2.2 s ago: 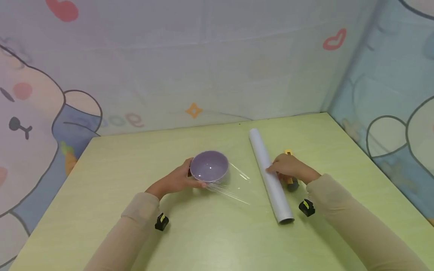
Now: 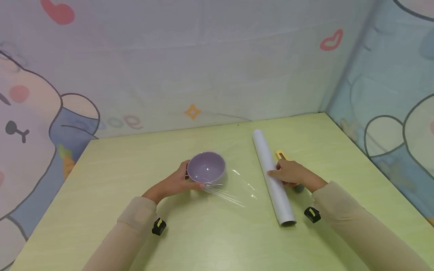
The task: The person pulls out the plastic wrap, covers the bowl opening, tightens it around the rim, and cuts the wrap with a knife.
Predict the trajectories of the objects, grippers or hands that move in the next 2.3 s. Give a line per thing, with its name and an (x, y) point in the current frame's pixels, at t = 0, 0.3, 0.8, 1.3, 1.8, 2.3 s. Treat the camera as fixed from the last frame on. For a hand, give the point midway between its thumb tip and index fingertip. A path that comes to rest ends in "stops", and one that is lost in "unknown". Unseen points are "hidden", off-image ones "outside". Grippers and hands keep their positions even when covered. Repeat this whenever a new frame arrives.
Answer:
yellow utility knife: (290, 170) (290, 170) (291, 171) (293, 167) (291, 159) (290, 159)
right hand: (268, 171) (273, 164) (287, 170) (287, 167) (284, 161) (284, 161)

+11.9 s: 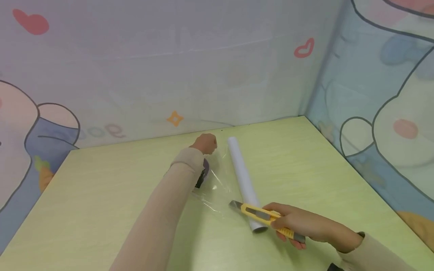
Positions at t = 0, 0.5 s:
yellow utility knife: (270, 221) (287, 242)
right hand: (261, 212) (278, 231)

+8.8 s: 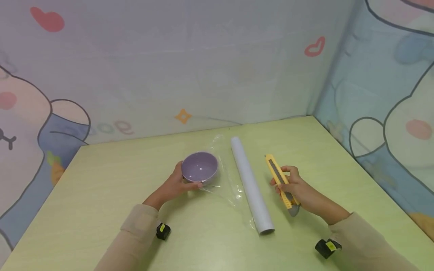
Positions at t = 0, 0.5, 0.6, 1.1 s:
yellow utility knife: (281, 184) (292, 179) (291, 180) hidden

